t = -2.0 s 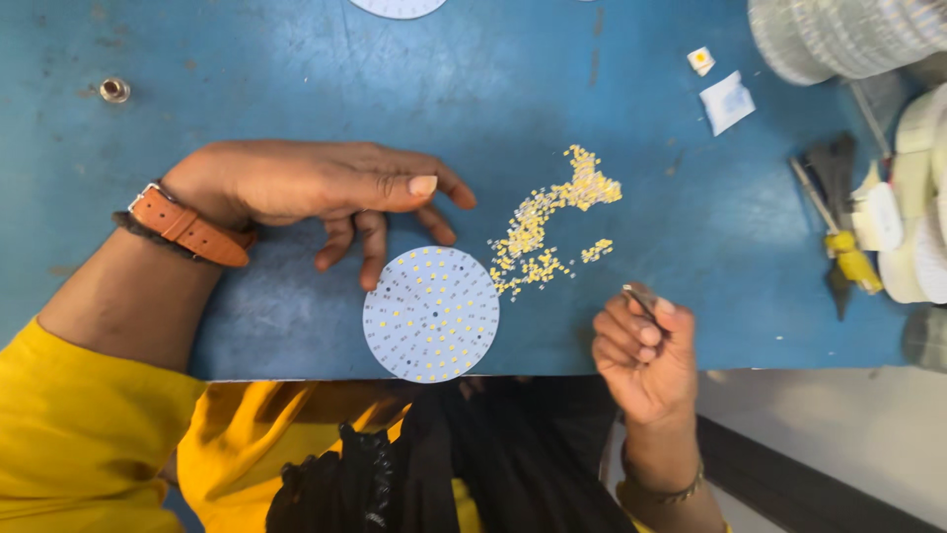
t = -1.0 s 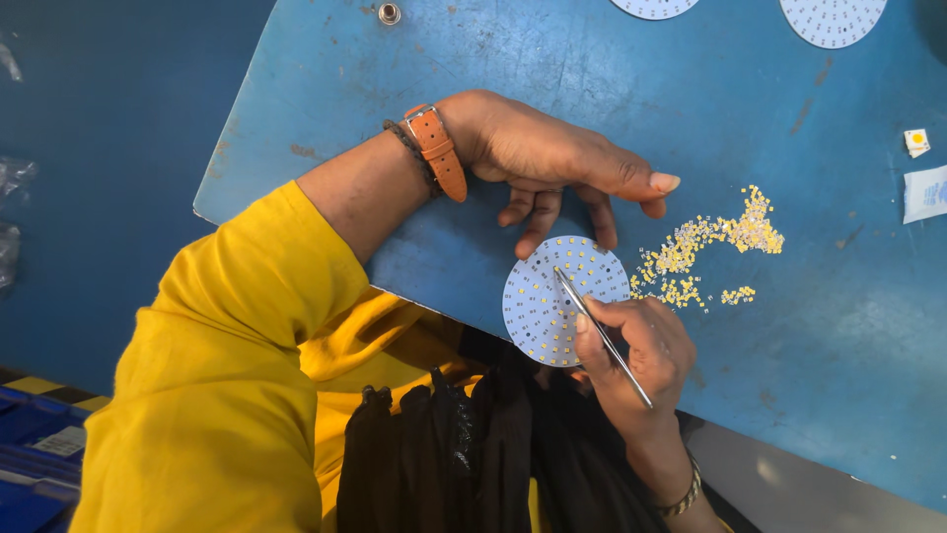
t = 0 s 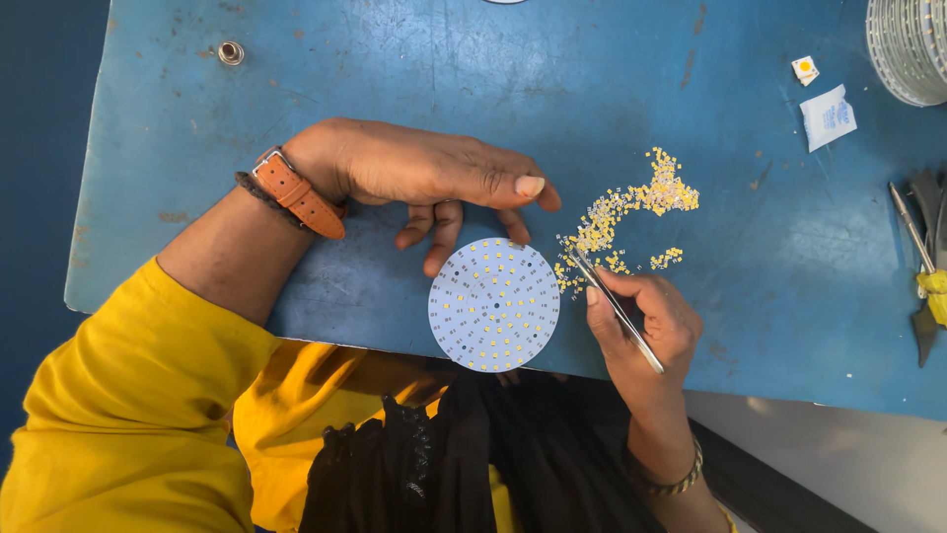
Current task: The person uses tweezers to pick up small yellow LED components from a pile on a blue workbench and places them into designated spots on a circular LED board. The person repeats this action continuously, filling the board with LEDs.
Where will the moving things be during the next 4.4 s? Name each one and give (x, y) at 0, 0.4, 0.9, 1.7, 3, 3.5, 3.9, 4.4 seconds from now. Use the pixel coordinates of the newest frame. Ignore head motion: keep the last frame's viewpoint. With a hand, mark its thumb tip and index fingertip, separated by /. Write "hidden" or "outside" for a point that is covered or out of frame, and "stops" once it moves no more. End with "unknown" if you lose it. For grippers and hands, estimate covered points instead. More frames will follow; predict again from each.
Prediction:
metal tweezers: (618, 311) (554, 344) (545, 343) (624, 308) (613, 311) (617, 306) (587, 341) (541, 330)
right hand: (590, 288)/(604, 275) (531, 326)/(543, 313) (517, 327)/(533, 316) (598, 279)/(616, 271) (576, 281)/(595, 266) (584, 276)/(601, 263) (548, 319)/(556, 301) (506, 325)/(518, 304)

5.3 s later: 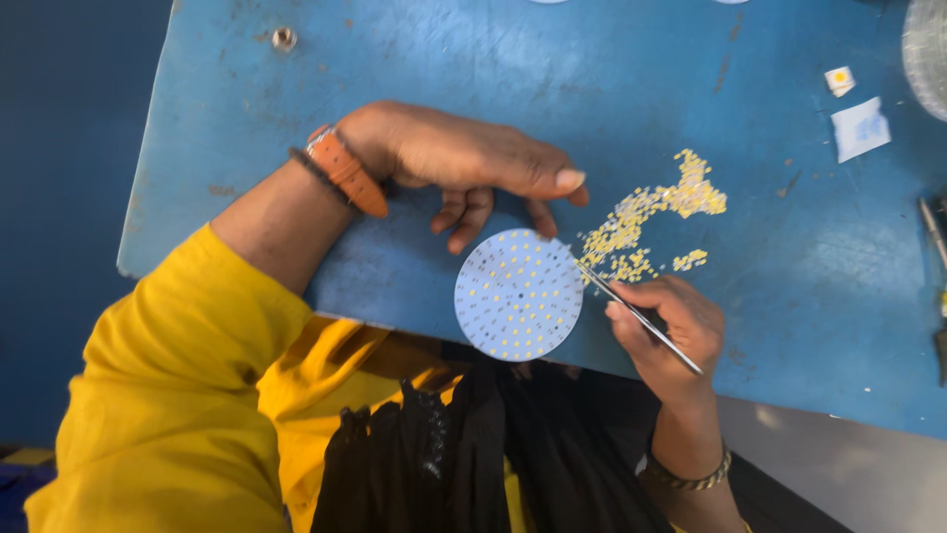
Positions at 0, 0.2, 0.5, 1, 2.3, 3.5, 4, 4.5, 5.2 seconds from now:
metal tweezers: (644, 321) (614, 364) (612, 391) (602, 399) (647, 341) (648, 366) (638, 349) (637, 393) (659, 358)
right hand: (605, 305)/(617, 288) (588, 357)/(594, 336) (583, 368)/(592, 360) (578, 375)/(590, 363) (618, 329)/(629, 308) (617, 350)/(629, 338) (610, 332)/(627, 320) (606, 372)/(619, 363) (632, 338)/(646, 328)

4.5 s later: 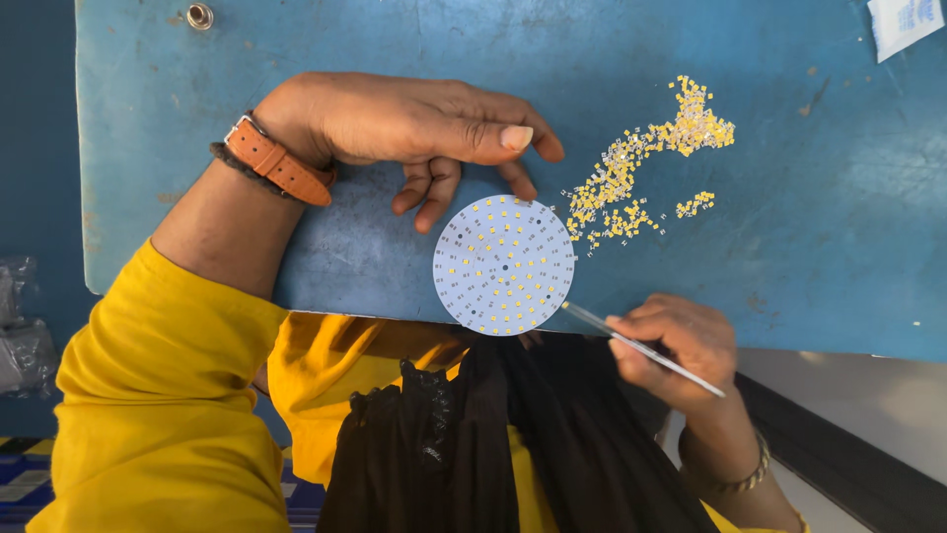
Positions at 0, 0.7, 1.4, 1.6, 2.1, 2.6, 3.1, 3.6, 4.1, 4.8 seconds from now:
metal tweezers: (645, 349) (669, 309) (668, 319) (658, 331) (671, 339) (665, 335) (667, 335) (759, 291) (648, 329) (683, 298)
left hand: (532, 138)/(549, 154) (527, 138)/(545, 155) (527, 137)/(545, 154) (525, 137)/(546, 153) (511, 139)/(546, 159) (512, 142)/(546, 158) (512, 146)/(546, 159) (510, 143)/(551, 160) (524, 139)/(552, 154) (521, 140)/(554, 153)
right hand: (611, 331)/(624, 319) (638, 291)/(652, 278) (629, 306)/(643, 290) (626, 317)/(640, 304) (639, 319)/(657, 306) (633, 320)/(653, 304) (636, 320)/(653, 305) (783, 295)/(756, 303) (616, 329)/(621, 309) (646, 288)/(657, 271)

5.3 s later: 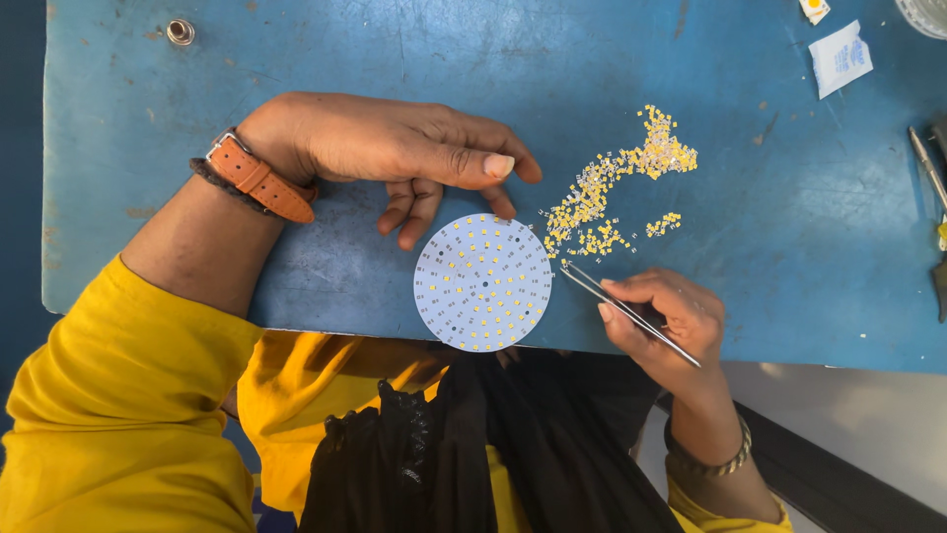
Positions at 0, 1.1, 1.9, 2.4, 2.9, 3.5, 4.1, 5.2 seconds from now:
metal tweezers: (630, 314) (634, 319) (579, 397) (624, 383) (591, 394) (700, 370) (665, 356) (938, 179)
round white LED board: (482, 283) (482, 283) (482, 283) (482, 283) (482, 283) (482, 283) (480, 295) (421, 215)
left hand: (502, 169)/(533, 176) (502, 167)/(533, 174) (502, 172)/(530, 176) (507, 169)/(533, 180) (507, 174)/(533, 178) (356, 149)/(400, 107) (301, 396)/(359, 307) (912, 531)/(919, 509)
right hand: (601, 303)/(614, 285) (602, 314)/(612, 295) (554, 378)/(569, 369) (594, 359)/(609, 350) (565, 375)/(578, 360) (696, 356)/(677, 364) (655, 332)/(632, 338) outside

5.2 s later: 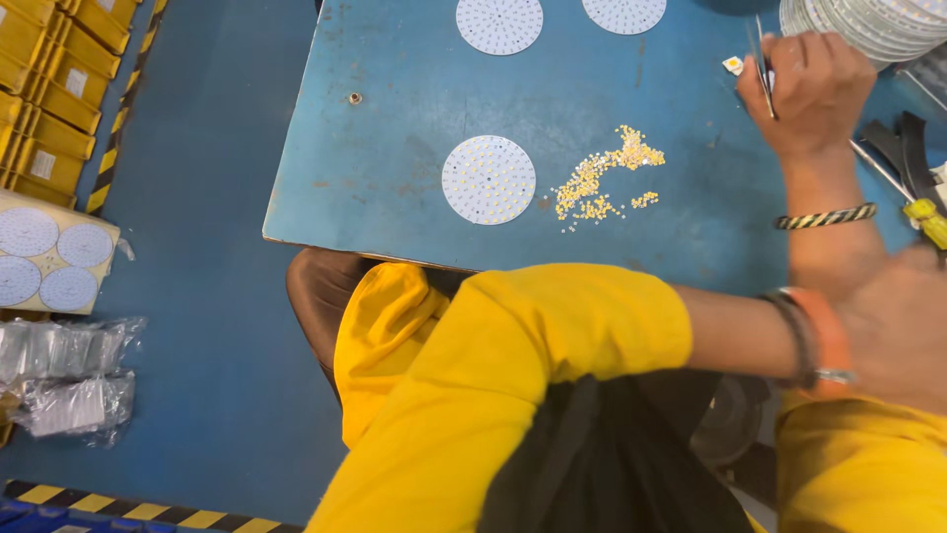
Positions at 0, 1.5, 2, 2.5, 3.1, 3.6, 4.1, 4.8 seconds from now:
metal tweezers: (764, 71) outside outside outside (733, 142) (564, 210) (610, 153) (591, 211)
round white LED board: (488, 179) (488, 179) (488, 179) (488, 179) (488, 179) (472, 169) (470, 175) (461, 173)
pile of small yellow LEDs: (607, 170) (607, 170) (607, 170) (607, 170) (607, 170) (607, 170) (602, 143) (612, 149)
left hand: (900, 389)/(900, 368) (602, 188)/(554, 116) (621, 256)/(583, 181) (581, 244)/(575, 163) (449, 40)/(473, 76) (449, 21)/(490, 73) (448, 29)/(486, 81) (440, 38)/(478, 88)
right hand: (756, 47)/(772, 44) outside outside outside (726, 123)/(703, 110) (574, 204)/(543, 208) (597, 158)/(578, 146) (573, 208)/(553, 208)

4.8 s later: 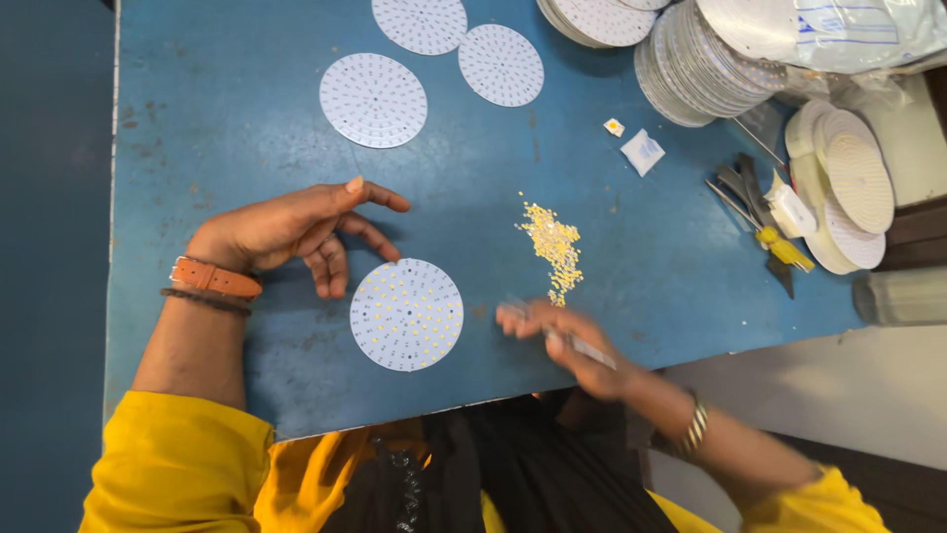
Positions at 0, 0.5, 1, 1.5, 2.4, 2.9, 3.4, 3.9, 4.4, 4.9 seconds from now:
metal tweezers: (565, 336) (498, 209) (571, 272) (734, 235) (790, 240) (833, 245) (636, 367) (636, 329) stops
round white LED board: (405, 314) (405, 321) (427, 314) (535, 327) (535, 327) (535, 327) (526, 320) (532, 305) stops
pile of small yellow LEDs: (553, 246) (553, 246) (590, 234) (602, 222) stops
left hand: (358, 180)/(401, 209) (340, 189)/(385, 214) (281, 330)/(292, 290) (455, 183)/(442, 170) outside/(910, 173) (650, 276)/(639, 239) (498, 224)/(502, 228) (507, 218)/(516, 213) (516, 221)/(519, 215) (522, 226)/(522, 216)
right hand: (548, 339)/(520, 333) (473, 176)/(494, 150) (555, 280)/(542, 260) (737, 194)/(709, 184) outside/(933, 73) (871, 226)/(841, 169) (623, 366)/(613, 343) (616, 322)/(622, 315) stops

